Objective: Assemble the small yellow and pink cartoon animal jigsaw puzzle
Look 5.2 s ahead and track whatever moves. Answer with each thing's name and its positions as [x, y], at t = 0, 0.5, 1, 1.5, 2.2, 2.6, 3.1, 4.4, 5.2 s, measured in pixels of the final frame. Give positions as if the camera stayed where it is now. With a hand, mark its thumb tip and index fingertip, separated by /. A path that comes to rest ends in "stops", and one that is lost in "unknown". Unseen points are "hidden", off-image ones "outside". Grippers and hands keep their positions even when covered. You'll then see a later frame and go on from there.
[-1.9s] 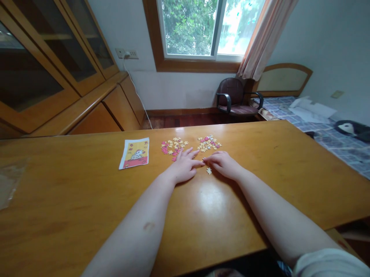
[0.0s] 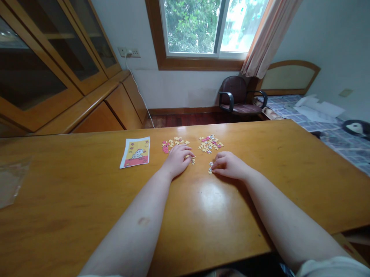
multicolored puzzle pieces: [210, 144] [210, 144] [209, 144] [201, 140] [203, 139] [200, 136] [206, 139] stops
yellow puzzle pieces: [178, 142] [178, 142] [181, 142] [181, 144] [179, 144] [180, 145] [170, 145] [195, 163] [195, 163]
pink puzzle pieces: [165, 148] [165, 148] [172, 148] [179, 156] [178, 156] [178, 156] [177, 156] [189, 179] [189, 179]
left hand: [189, 157]/[194, 158] [189, 156]/[193, 157] [181, 150]/[185, 149] [178, 147]/[181, 146] [173, 146]/[167, 141] [174, 146]/[169, 141] [172, 144]/[162, 141] [173, 155]/[173, 143] [170, 170]/[174, 170]
right hand: [213, 170]/[212, 170] [210, 174]/[216, 169] [205, 163]/[212, 141] [200, 143]/[203, 131] [199, 147]/[204, 132] [194, 139]/[199, 129] [168, 148]/[166, 139] [210, 159]/[205, 150] [207, 161]/[204, 157]

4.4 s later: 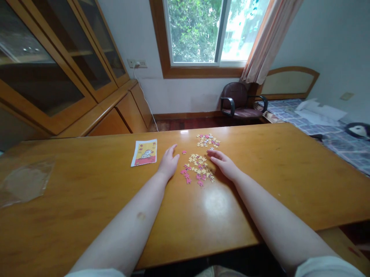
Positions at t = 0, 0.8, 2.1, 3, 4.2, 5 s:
yellow puzzle pieces: [197, 162] [197, 162] [197, 162] [200, 162] [198, 159] [184, 159]
pink puzzle pieces: [193, 177] [193, 177] [197, 187] [198, 184] [190, 182] [190, 182]
left hand: [178, 156]/[178, 145] [176, 169]/[179, 169] [199, 183]/[199, 187] [196, 176]/[201, 166] [184, 171]/[192, 169] [182, 162]/[183, 156]
right hand: [212, 158]/[207, 151] [209, 161]/[206, 157] [215, 168]/[208, 172] [211, 171]/[207, 171] [208, 171]/[212, 169] [185, 164]/[184, 149]

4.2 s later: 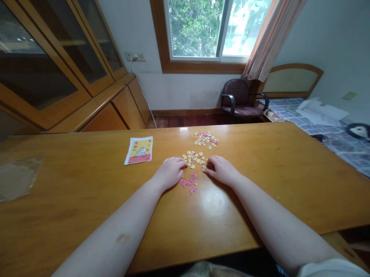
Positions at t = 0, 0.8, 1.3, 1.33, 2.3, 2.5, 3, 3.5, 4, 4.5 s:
yellow puzzle pieces: [195, 158] [181, 158] [176, 156] [176, 156] [183, 156] stops
left hand: [180, 170]/[188, 168] [178, 161]/[179, 155] [175, 158]/[176, 151] [174, 158]/[175, 151] [173, 157]/[176, 155] [172, 154]/[175, 154] [171, 153]/[173, 153] [167, 172]/[166, 166] [179, 186]/[180, 170] [185, 180]/[187, 171]
right hand: [204, 170]/[209, 168] [181, 163]/[180, 148] [177, 156]/[173, 147] [179, 154]/[175, 146] [199, 174]/[193, 171] [195, 178]/[189, 173] [196, 178]/[191, 173] [196, 180]/[192, 172] [195, 194]/[189, 175] [197, 182]/[194, 175]

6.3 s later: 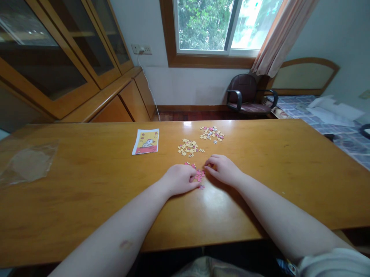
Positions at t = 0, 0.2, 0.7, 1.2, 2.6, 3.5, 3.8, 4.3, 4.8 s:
pink puzzle pieces: [198, 174] [197, 173] [195, 172] [194, 172] [191, 169] [201, 163] stops
pink puzzle piece: [201, 187] [198, 188] [188, 183] stops
left hand: [201, 184]/[189, 184] [199, 186]/[188, 184] [185, 173]/[177, 176] [190, 180]/[192, 178] [185, 167]/[186, 162] [183, 169]/[187, 169] [186, 170]/[184, 167] [186, 171]/[185, 170] [188, 176]/[188, 174]
right hand: [207, 167]/[206, 168] [204, 172]/[204, 171] [205, 170]/[202, 170] [199, 182]/[200, 179] [201, 192]/[193, 182] [200, 183]/[195, 171] [199, 199]/[192, 184] [199, 206]/[189, 184] [199, 203]/[189, 182]

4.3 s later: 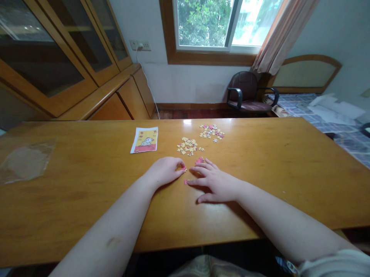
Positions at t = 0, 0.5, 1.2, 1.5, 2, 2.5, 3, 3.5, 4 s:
pink and white puzzle piece: [184, 169] [187, 175] stops
left hand: [185, 170]/[184, 169] [187, 175]/[187, 173] [187, 176]/[190, 175] [189, 174]/[189, 173] [187, 175]/[187, 173] [186, 177]/[188, 174] [187, 176]/[188, 174] stops

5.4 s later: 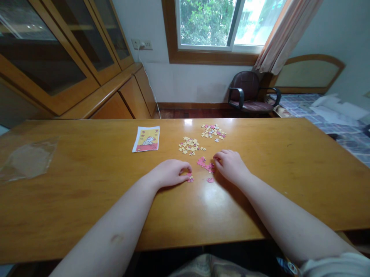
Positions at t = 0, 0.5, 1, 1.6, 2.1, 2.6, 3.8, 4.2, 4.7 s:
pink puzzle piece: hidden hidden hidden [204, 164] [200, 170] [190, 170] stops
left hand: [190, 176]/[191, 174] [191, 175]/[190, 174] [190, 172]/[190, 173] [192, 171]/[197, 165] [196, 172]/[199, 168] [187, 170]/[187, 168] [187, 175]/[186, 170] [188, 175]/[186, 171] [190, 176]/[189, 172]
right hand: [215, 159]/[215, 162] [209, 160]/[210, 162] [215, 158]/[215, 160] [205, 163]/[204, 159] [200, 170]/[202, 168] [199, 189]/[194, 180] [199, 192]/[192, 176] [199, 193]/[193, 177] [205, 168]/[204, 164]

